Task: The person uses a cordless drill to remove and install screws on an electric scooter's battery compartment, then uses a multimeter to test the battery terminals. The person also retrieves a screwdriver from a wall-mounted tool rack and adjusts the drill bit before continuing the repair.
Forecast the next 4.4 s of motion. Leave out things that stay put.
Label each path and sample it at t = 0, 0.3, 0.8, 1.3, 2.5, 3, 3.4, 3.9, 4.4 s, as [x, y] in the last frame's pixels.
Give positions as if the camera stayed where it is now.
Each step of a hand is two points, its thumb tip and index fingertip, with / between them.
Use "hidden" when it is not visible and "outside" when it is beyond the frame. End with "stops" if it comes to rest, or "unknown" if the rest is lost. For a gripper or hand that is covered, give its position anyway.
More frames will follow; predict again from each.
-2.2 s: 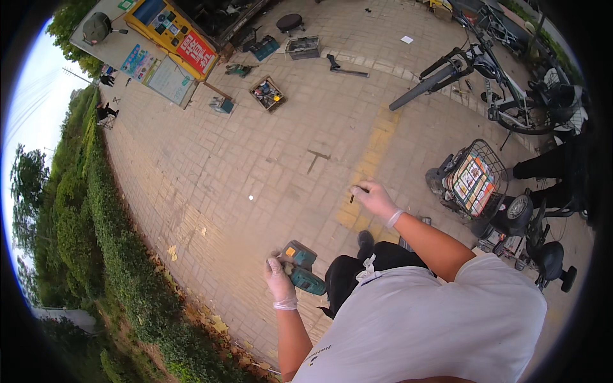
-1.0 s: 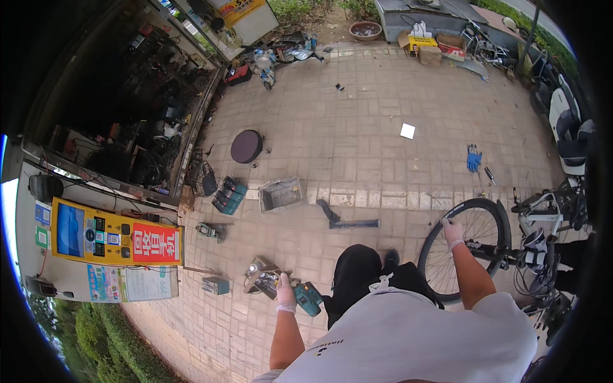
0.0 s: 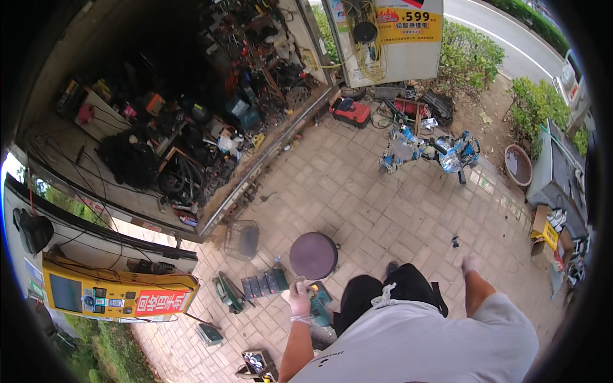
teal cordless drill: [318, 304] [296, 256] [260, 148] [255, 112] [253, 109] [233, 89] [236, 88] [234, 98] [235, 91]
metal screwdriver bit: hidden [362, 133] [324, 98] [299, 97] hidden hidden hidden hidden hidden
left hand: [298, 282]/[303, 279] [273, 236]/[280, 239] [248, 143]/[255, 147] [245, 109]/[251, 116] [245, 106]/[251, 114] [219, 88]/[224, 92] [220, 84]/[225, 87] [218, 93]/[218, 100] [220, 86]/[221, 94]
right hand: [463, 258]/[462, 261] [359, 132]/[362, 135] [320, 98]/[321, 99] [298, 96]/[299, 96] [300, 98]/[302, 97] [271, 50]/[272, 51] [255, 12]/[258, 9] stops

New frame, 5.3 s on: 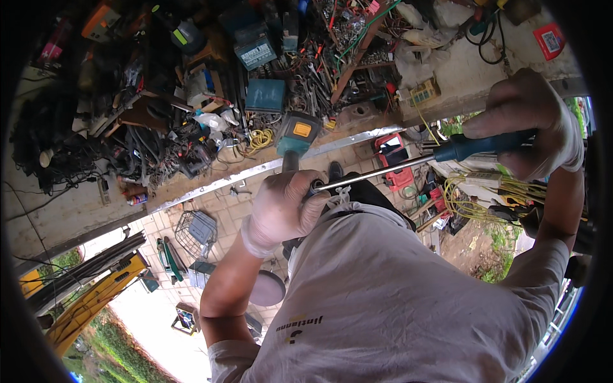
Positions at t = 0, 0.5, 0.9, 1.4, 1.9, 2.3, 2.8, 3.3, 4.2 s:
teal cordless drill: [293, 151] [277, 164] [276, 162] [269, 159] [278, 172] [282, 148] [295, 143] [293, 152] [290, 149]
long screwdriver with teal handle: [445, 152] [423, 153] [401, 153] [368, 129] [362, 146] [333, 148] [332, 144] [329, 146] [325, 154]
left hand: [321, 191]/[316, 180] [312, 207]/[306, 194] [314, 208]/[308, 193] [308, 197]/[301, 182] [308, 204]/[301, 193] [307, 169]/[302, 165] [312, 158]/[307, 156] [274, 144]/[277, 147] [282, 144]/[291, 151]
right hand: [509, 154]/[477, 124] [498, 145]/[456, 124] [482, 133]/[439, 126] [434, 119]/[401, 75] [411, 150]/[381, 122] [361, 156]/[339, 141] [353, 153]/[337, 143] [350, 157]/[335, 144] [340, 165]/[333, 152]

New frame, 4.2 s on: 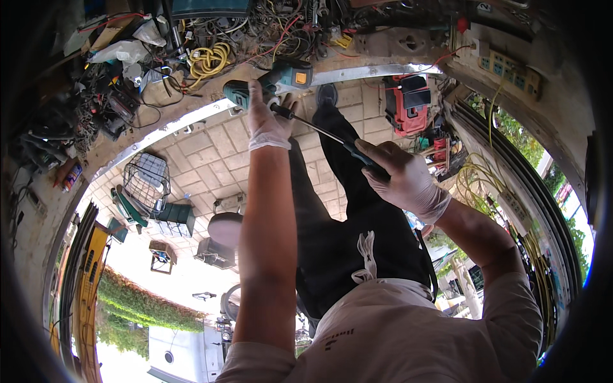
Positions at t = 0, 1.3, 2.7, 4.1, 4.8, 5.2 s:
teal cordless drill: [263, 86] [249, 79] [244, 58] [198, 184] [252, 217] [292, 244]
long screwdriver with teal handle: [347, 146] [338, 159] [340, 123] hidden hidden hidden
left hand: [247, 79]/[266, 88] [248, 81]/[261, 94] [257, 52]/[265, 69] [182, 165]/[200, 161] [245, 239]/[255, 234] [284, 262]/[302, 252]
right hand: [370, 170]/[362, 141] [356, 175]/[346, 159] [350, 139]/[346, 120] unknown

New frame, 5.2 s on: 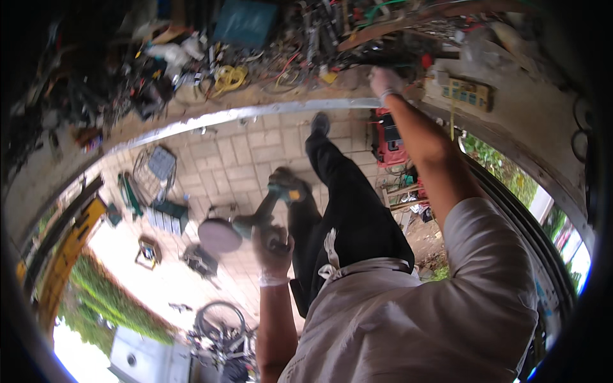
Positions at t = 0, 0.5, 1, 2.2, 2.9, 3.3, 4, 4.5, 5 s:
teal cordless drill: [262, 213] [227, 270] [232, 339] [236, 366] [216, 374] [201, 370] [165, 361] [150, 353] [138, 345]
metal screwdriver bit: hidden [269, 309] [253, 360] [237, 366] [216, 377] [201, 374] [164, 367] [148, 357] [137, 350]
left hand: [253, 226]/[269, 223] [223, 290]/[235, 276] [237, 346]/[238, 335] [249, 373]/[244, 372] [218, 381]/[216, 380] [202, 376]/[201, 375] [164, 362]/[164, 361] [148, 353]/[148, 353] [138, 346]/[138, 346]
right hand: [371, 74]/[373, 74] [285, 308]/[279, 309] [258, 360]/[252, 362] [239, 358]/[238, 363] [218, 366]/[215, 372] [203, 365]/[199, 369] [163, 367]/[162, 367] [147, 357]/[146, 356] [136, 350]/[135, 349]

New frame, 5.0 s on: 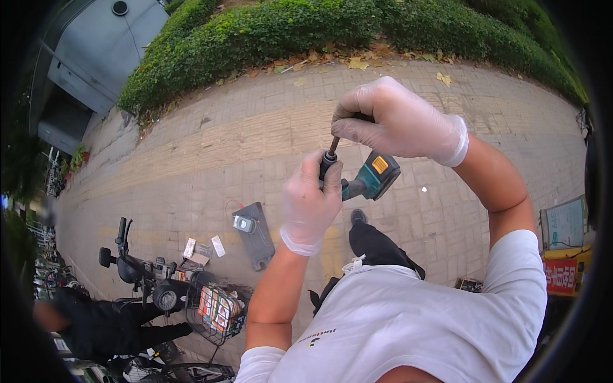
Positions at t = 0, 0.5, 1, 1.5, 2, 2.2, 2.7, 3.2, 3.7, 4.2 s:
teal cordless drill: [356, 187] [250, 76] [194, 53] [166, 53] [138, 80] [124, 93] [101, 142] [119, 200] [132, 238] [154, 257]
metal screwdriver bit: [335, 143] [220, 28] [175, 42] [152, 45] [124, 79] [118, 99] [93, 146] hidden hidden hidden
left hand: [337, 164]/[325, 155] [238, 71]/[232, 70] [188, 57]/[182, 56] [163, 57]/[157, 57] [134, 85]/[131, 87] [119, 98]/[119, 101] [98, 146]/[97, 151] [118, 219]/[124, 219] [140, 249]/[142, 245] [174, 275]/[177, 277]
right hand: [340, 135]/[342, 127] [222, 19]/[225, 18] [177, 37]/[176, 36] [155, 44]/[154, 43] [125, 76]/[125, 77] [111, 89]/[111, 91] [92, 145]/[93, 147] [119, 196]/[118, 206] [129, 234]/[131, 238] [155, 255]/[156, 259]

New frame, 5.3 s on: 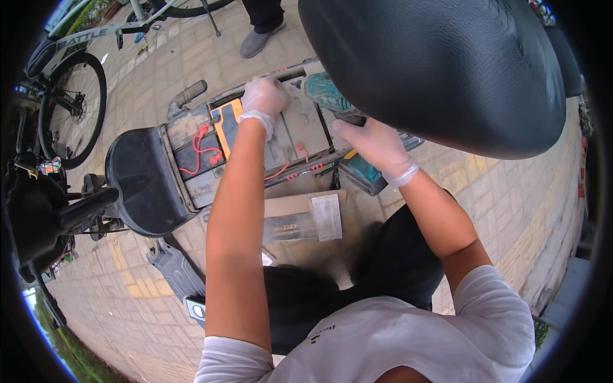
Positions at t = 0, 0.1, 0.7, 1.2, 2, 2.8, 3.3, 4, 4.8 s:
teal cordless drill: [343, 115] [342, 115] [334, 102] [344, 119] [351, 115] [317, 94] [304, 91] [284, 74] [309, 84]
metal screwdriver bit: hidden hidden [275, 93] [287, 113] [293, 100] [266, 96] hidden hidden hidden
short red battery jumper wire: hidden hidden [249, 92] [238, 101] [264, 91] [246, 98] [229, 105] [232, 105] [255, 108]
left hand: [279, 85]/[276, 86] [279, 86]/[276, 84] [284, 119]/[285, 98] [284, 122]/[285, 98] [269, 90]/[265, 87] [275, 120]/[275, 98] [278, 119]/[278, 97] [279, 113]/[280, 97] [272, 96]/[275, 86]
right hand: [333, 127]/[340, 101] [332, 126]/[340, 97] [325, 116]/[331, 110] [338, 138]/[339, 120] [343, 136]/[346, 122] [310, 114]/[317, 110] [298, 114]/[302, 100] [282, 99]/[299, 94] [300, 111]/[304, 98]

